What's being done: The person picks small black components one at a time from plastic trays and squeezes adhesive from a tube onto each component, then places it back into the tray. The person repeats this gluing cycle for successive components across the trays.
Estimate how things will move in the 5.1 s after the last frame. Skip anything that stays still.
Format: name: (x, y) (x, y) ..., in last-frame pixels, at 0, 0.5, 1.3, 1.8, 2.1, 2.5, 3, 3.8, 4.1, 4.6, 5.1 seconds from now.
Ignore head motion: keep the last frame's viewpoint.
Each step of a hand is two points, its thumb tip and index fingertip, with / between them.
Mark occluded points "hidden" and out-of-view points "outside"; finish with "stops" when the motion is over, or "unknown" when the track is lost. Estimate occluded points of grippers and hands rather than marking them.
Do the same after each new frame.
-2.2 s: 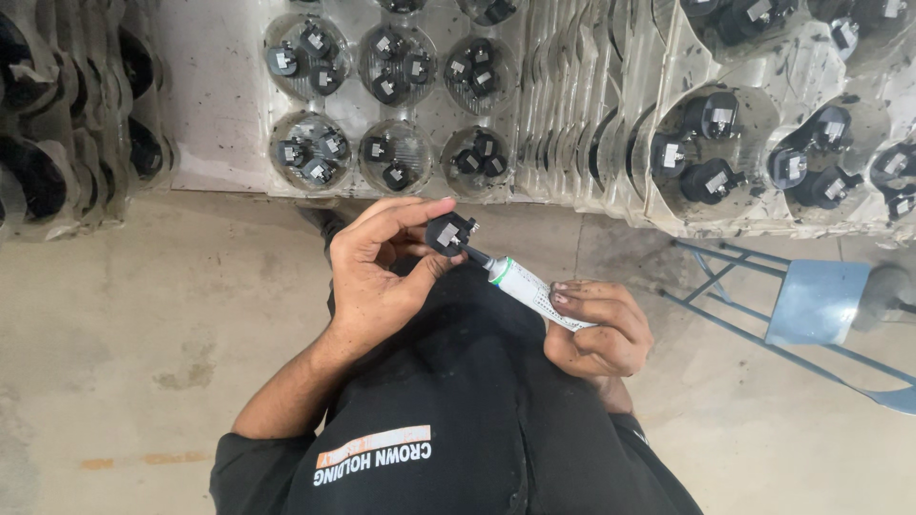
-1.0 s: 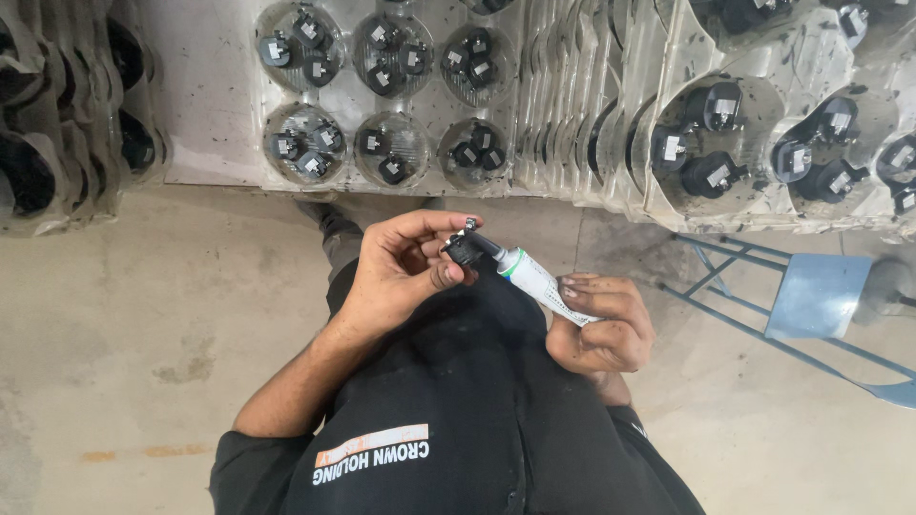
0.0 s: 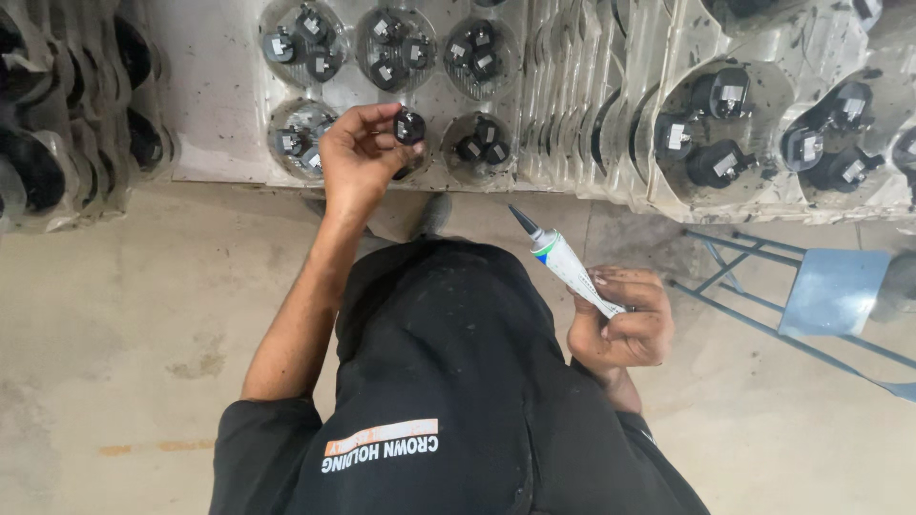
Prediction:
white adhesive tube: (564, 263) (572, 261) (579, 271) (529, 283) (487, 294) (465, 294) (467, 292) (459, 284) (469, 289) (463, 282) (498, 272)
small black labeled component: (468, 149) (468, 149) (481, 152) (434, 204) (376, 215) (350, 192) (355, 192) (350, 192) (358, 209) (358, 202) (397, 157)
left hand: (419, 143)/(399, 106) (421, 157)/(401, 131) (472, 168)/(470, 131) (436, 221)/(415, 166) (404, 236)/(403, 195) (379, 235)/(392, 181) (383, 241)/(400, 181) (394, 239)/(404, 180) (385, 251)/(407, 205) (378, 244)/(410, 204) (411, 187)/(418, 144)
right hand: (573, 276)/(612, 317) (583, 279)/(621, 319) (589, 287)/(638, 312) (529, 298)/(581, 330) (498, 298)/(529, 349) (482, 294)/(508, 348) (502, 303)/(512, 350) (492, 298)/(503, 344) (497, 300)/(504, 348) (494, 298)/(500, 344) (506, 286)/(530, 335)

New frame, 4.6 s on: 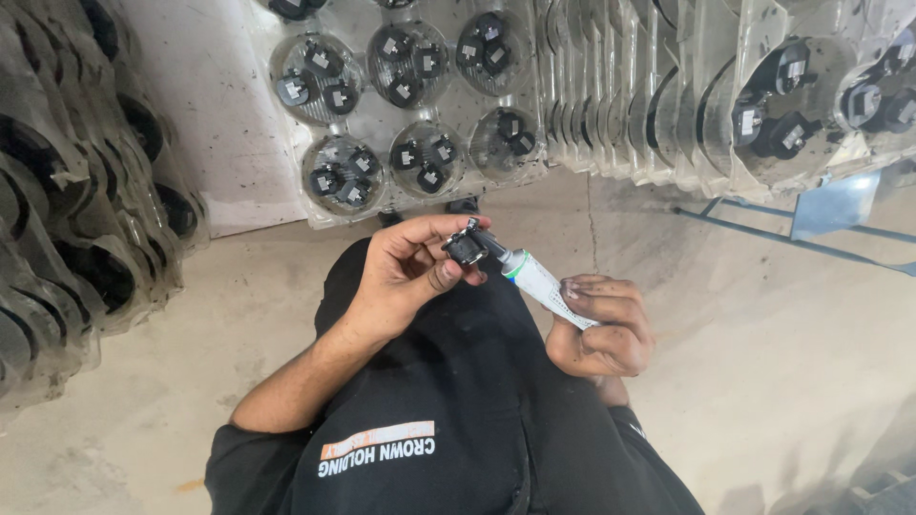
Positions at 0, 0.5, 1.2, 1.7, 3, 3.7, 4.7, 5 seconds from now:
white adhesive tube: (537, 282) (569, 265) (661, 287) (656, 286) (549, 297) (545, 298) (554, 295) (550, 292)
small black labeled component: (465, 245) (465, 183) (494, 169) stops
small black labeled component: (510, 126) (510, 126) (510, 126) hidden (474, 236) (474, 238) (488, 258) (483, 254)
left hand: (460, 268)/(477, 221) (460, 199)/(459, 156) (483, 159)/(497, 162) (489, 126)/(497, 129) (470, 252)/(489, 206) (473, 260)/(486, 207) (484, 279)/(497, 234) (476, 272)/(493, 233)
right hand: (569, 290)/(589, 333) (581, 277)/(616, 319) (669, 300)/(685, 345) (660, 302)/(680, 345) (577, 298)/(603, 345) (581, 304)/(599, 352) stops

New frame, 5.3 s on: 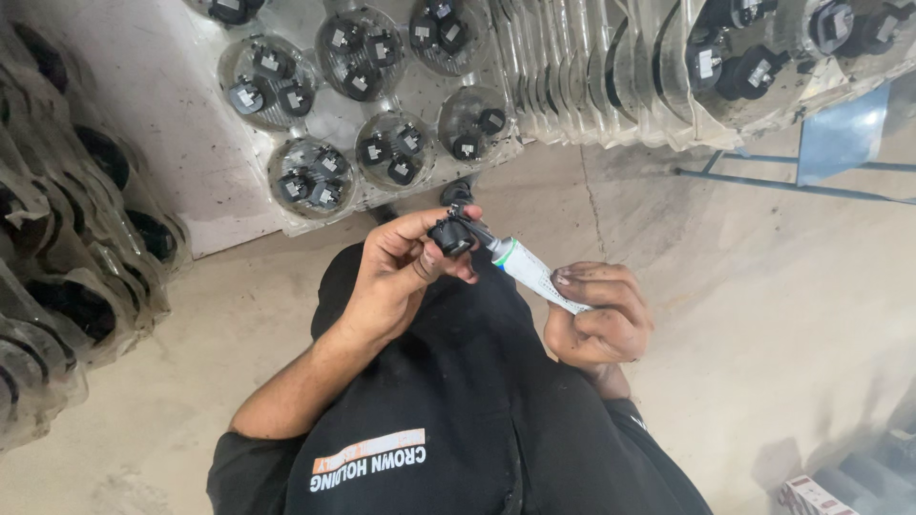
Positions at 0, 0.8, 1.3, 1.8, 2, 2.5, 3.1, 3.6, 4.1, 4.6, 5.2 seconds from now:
white adhesive tube: (527, 267) (624, 261) (607, 248) (580, 248) (551, 261) (534, 266) (526, 269) (540, 262) (535, 264) (536, 269) (624, 258)
small black labeled component: (452, 235) (463, 115) stops
small black labeled component: (491, 122) (491, 122) (479, 139) (461, 164) (472, 207) (455, 213) (441, 212) (453, 223) (460, 232) (462, 234) (487, 141)
left hand: (438, 251)/(466, 215) (450, 108)/(450, 103) (496, 116)/(493, 117) (472, 181)/(440, 158) (472, 213)/(457, 178) (454, 230)/(454, 183) (441, 235)/(441, 181) (462, 245)/(453, 190) (458, 254)/(469, 206) (447, 249)/(468, 213) (489, 152)/(488, 120)
right hand: (562, 276)/(588, 320) (628, 277)/(655, 321) (614, 272)/(646, 308) (578, 255)/(631, 279) (567, 255)/(613, 294) (571, 264)/(597, 310) (563, 270)/(585, 317) (561, 270)/(592, 313) (569, 278)/(593, 319) (570, 274)/(598, 319) (629, 270)/(657, 314)

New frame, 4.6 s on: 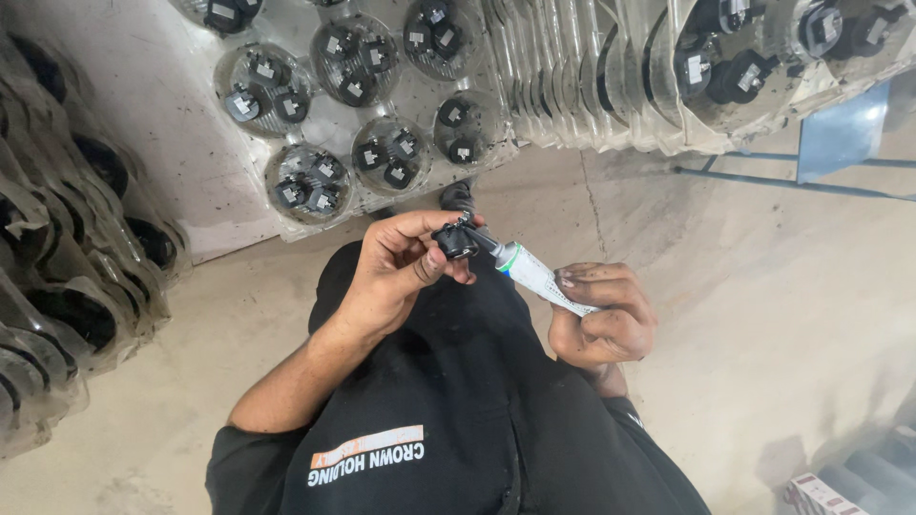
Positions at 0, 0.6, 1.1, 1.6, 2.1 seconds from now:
white adhesive tube: (531, 272) (619, 260) (624, 256) (613, 247) (556, 263)
small black labeled component: (457, 239) (483, 143) (488, 131) stops
small black labeled component: (447, 39) (447, 39) (447, 39) (450, 104) (454, 197)
left hand: (442, 253)/(462, 218) (486, 154)/(484, 123) (478, 112)/(474, 78) (433, 50)/(435, 40) (464, 217)/(435, 150)
right hand: (565, 277)/(592, 322) (623, 272)/(652, 316) (631, 273)/(658, 317) (620, 264)/(650, 306) (559, 269)/(613, 293)

